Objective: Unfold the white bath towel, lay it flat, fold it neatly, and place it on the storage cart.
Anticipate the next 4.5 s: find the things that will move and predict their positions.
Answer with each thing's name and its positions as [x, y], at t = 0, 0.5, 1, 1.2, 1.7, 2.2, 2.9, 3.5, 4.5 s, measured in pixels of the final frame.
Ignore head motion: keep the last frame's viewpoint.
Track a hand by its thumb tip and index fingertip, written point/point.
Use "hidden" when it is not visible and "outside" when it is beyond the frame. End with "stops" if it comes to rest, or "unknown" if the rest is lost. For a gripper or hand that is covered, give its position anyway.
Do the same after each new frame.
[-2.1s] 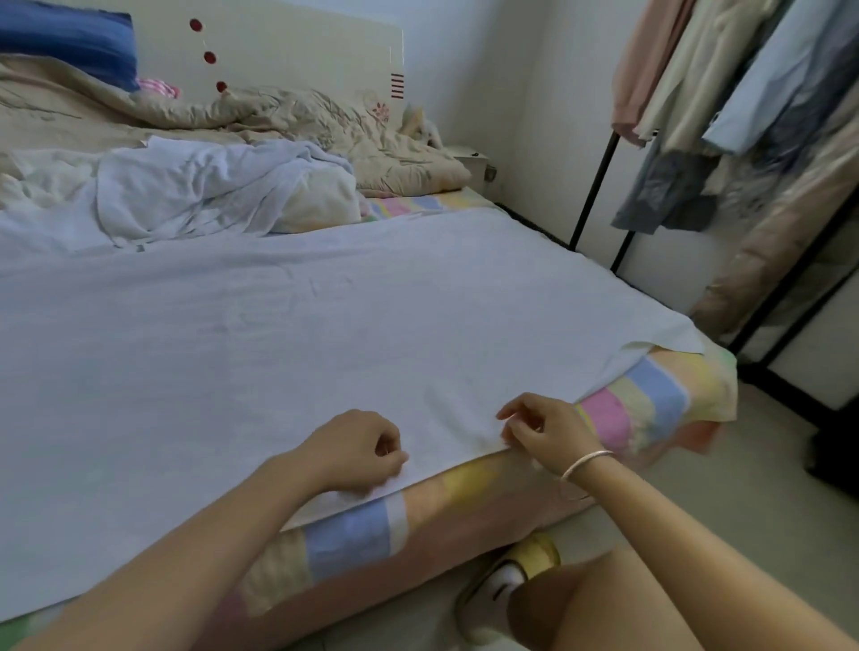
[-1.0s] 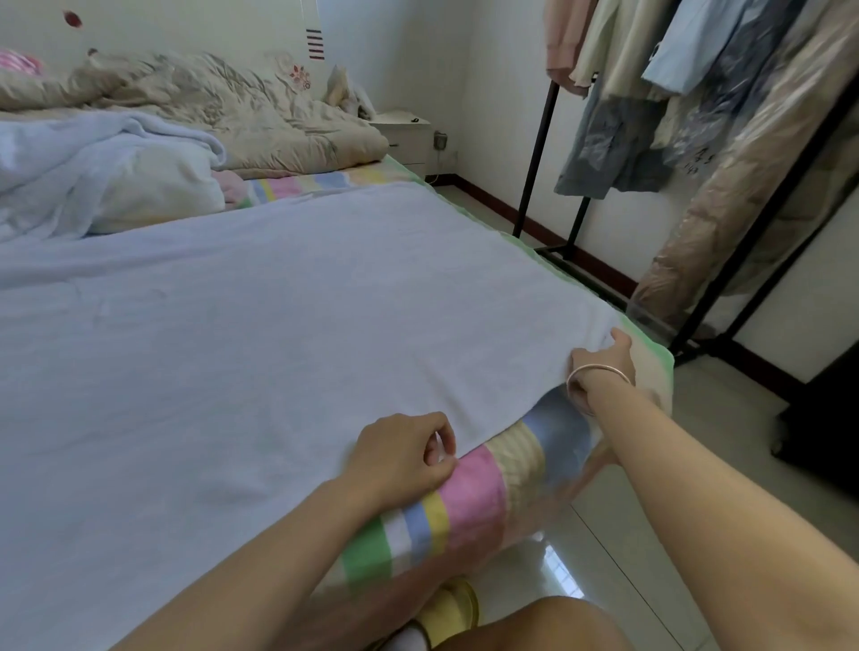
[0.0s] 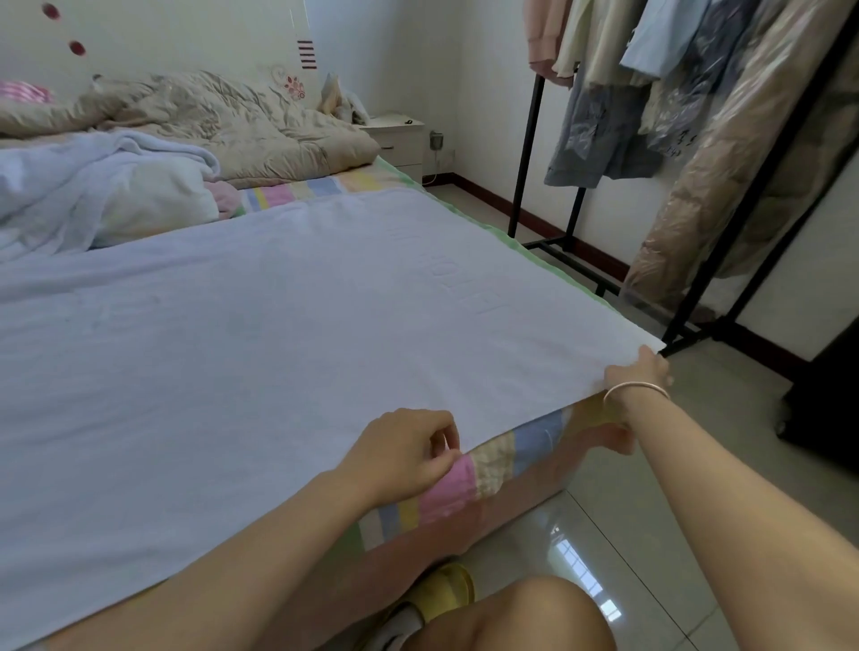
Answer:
white bath towel: [188, 362] [217, 353] [191, 363] [191, 363] [191, 363] [134, 394] [7, 401] outside [124, 354]
left hand: [456, 444]/[455, 447] [60, 536]/[76, 461] outside outside outside outside outside outside outside
right hand: [610, 372]/[637, 356] [194, 441]/[213, 395] outside outside outside outside outside outside outside

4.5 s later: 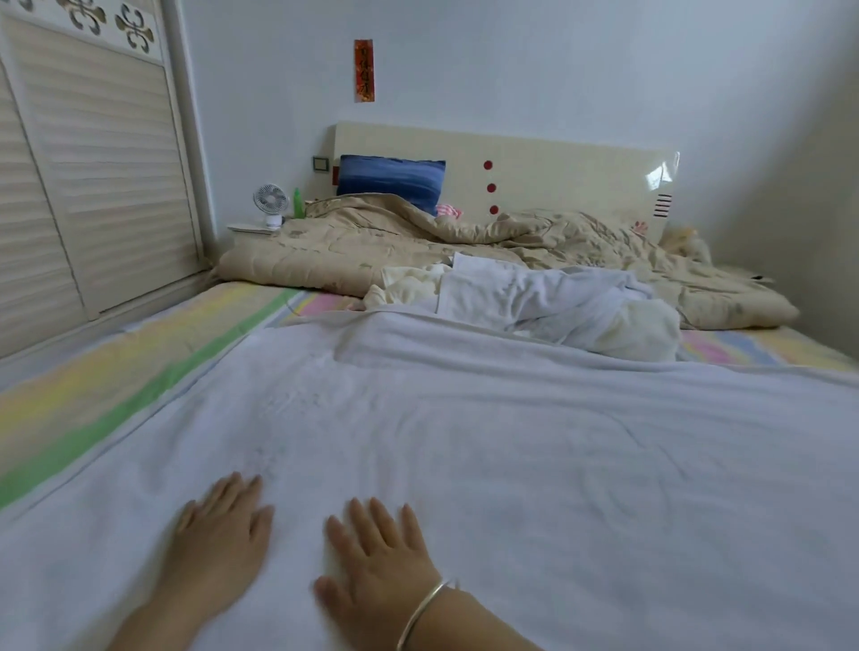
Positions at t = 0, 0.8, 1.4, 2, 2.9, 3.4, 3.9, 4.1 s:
white bath towel: [537, 456] [519, 514] [524, 504] [591, 527] [761, 534] outside outside outside
left hand: [264, 495]/[256, 460] outside outside outside [824, 544]/[814, 542] outside outside outside
right hand: [319, 553]/[334, 529] outside outside [338, 618]/outside outside outside outside outside

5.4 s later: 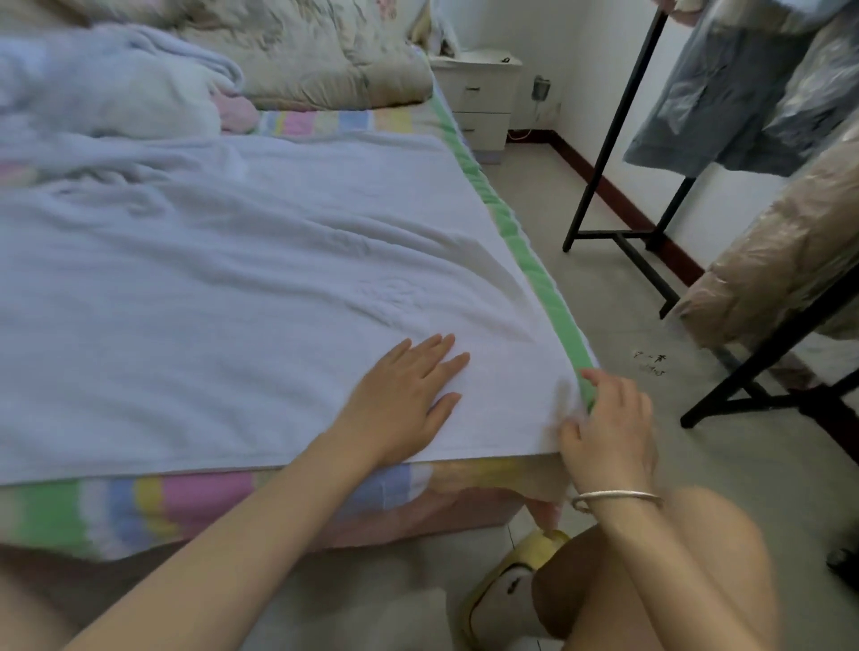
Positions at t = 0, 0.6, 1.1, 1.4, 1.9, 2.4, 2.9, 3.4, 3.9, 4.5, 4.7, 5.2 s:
white bath towel: [268, 289] [244, 275] [211, 263] [209, 265] [241, 238] [258, 266] [261, 252] [271, 223] [303, 195] [314, 201] [319, 196] [329, 201]
left hand: [456, 391]/[462, 352] outside outside [223, 269]/[223, 236] [291, 225]/[296, 213] [320, 222]/[325, 212] [294, 189]/[292, 175] [324, 186]/[322, 178] [353, 158]/[353, 155] [330, 166]/[328, 167] [347, 146]/[332, 144] [348, 135]/[337, 149]
right hand: [572, 421]/[578, 381] [15, 417]/[48, 358] [7, 393]/[58, 346] [333, 260]/[345, 239] [341, 214]/[353, 225] [412, 165]/[422, 181] [339, 200]/[346, 240] [345, 178]/[356, 180] [436, 152]/[436, 156] [396, 133]/[397, 135] [435, 134]/[434, 135] [420, 143]/[426, 148]

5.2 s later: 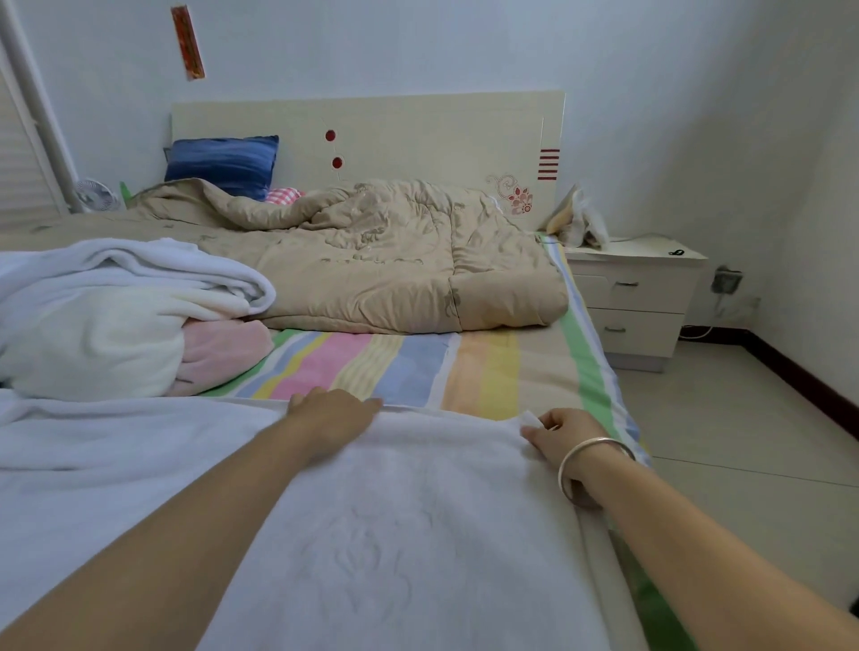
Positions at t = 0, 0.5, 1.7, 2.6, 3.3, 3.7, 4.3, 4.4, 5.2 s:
white bath towel: [295, 544] [312, 548] [337, 536] outside outside outside hidden hidden hidden
left hand: [374, 402]/[359, 415] [374, 428]/[335, 435] [341, 421]/[360, 413] outside outside unknown
right hand: [521, 425]/[533, 440] [539, 427]/[545, 441] [535, 427]/[555, 441] [572, 511]/[590, 547] [613, 538]/[641, 564] outside unknown

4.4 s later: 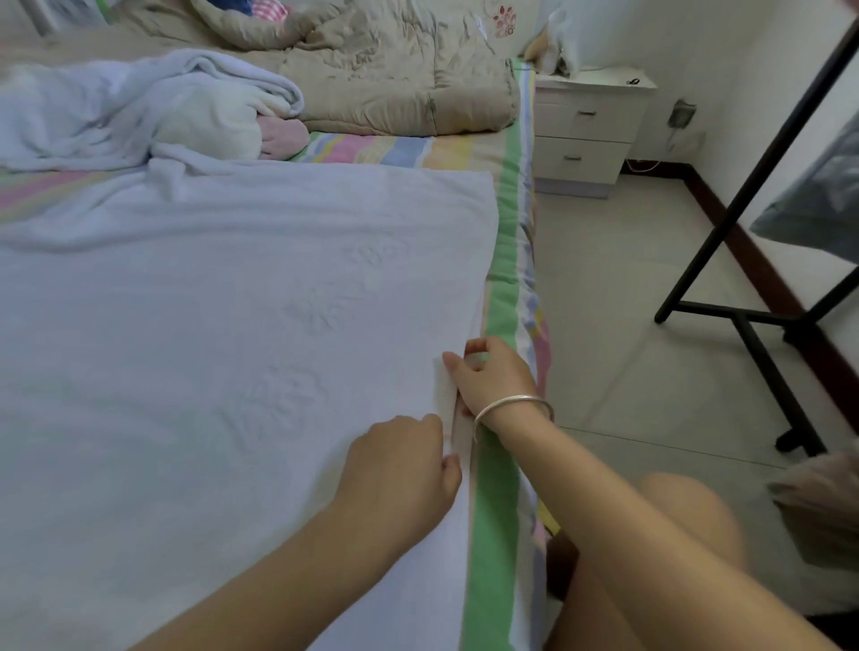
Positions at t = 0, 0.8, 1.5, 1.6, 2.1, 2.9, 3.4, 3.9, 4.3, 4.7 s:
white bath towel: [215, 349] [159, 397] [110, 435] [116, 407] [155, 304] [188, 205] [149, 202] [121, 155] [133, 185] [128, 188]
left hand: [455, 435]/[430, 448] [463, 620]/[409, 627] [452, 581]/[429, 630] [376, 515]/[360, 548] [105, 304]/[103, 285] [103, 184]/[103, 201] [129, 199]/[132, 192] [104, 167]/[109, 175] [121, 193]/[117, 204] [119, 191]/[117, 199]
right hand: [446, 348]/[459, 349] [445, 456]/[467, 503] [445, 515]/[494, 532] [448, 455]/[485, 469] [210, 317]/[239, 282] [154, 185]/[171, 184] [162, 163]/[175, 160] [159, 30]/[162, 26] [135, 84]/[163, 94] [144, 194]/[161, 165]

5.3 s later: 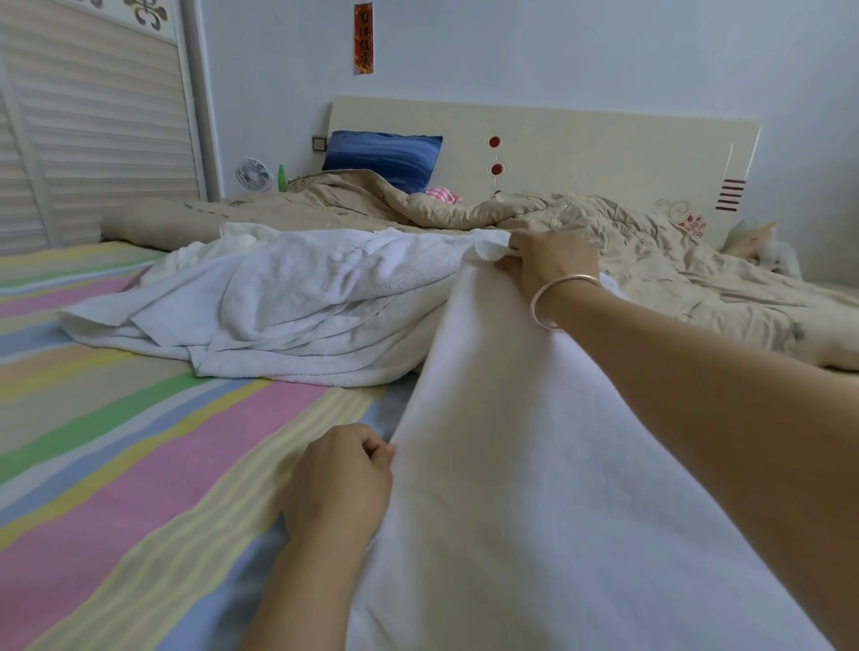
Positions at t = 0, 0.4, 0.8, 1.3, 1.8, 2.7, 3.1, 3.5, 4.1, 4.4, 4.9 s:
white bath towel: [564, 510] [572, 552] hidden hidden hidden hidden hidden hidden hidden hidden hidden
left hand: [385, 434]/[381, 461] [377, 429]/[379, 445] [239, 526]/[268, 552] outside outside unknown
right hand: [509, 245]/[519, 241] [510, 258]/[534, 261] [314, 615]/[385, 624] outside outside unknown

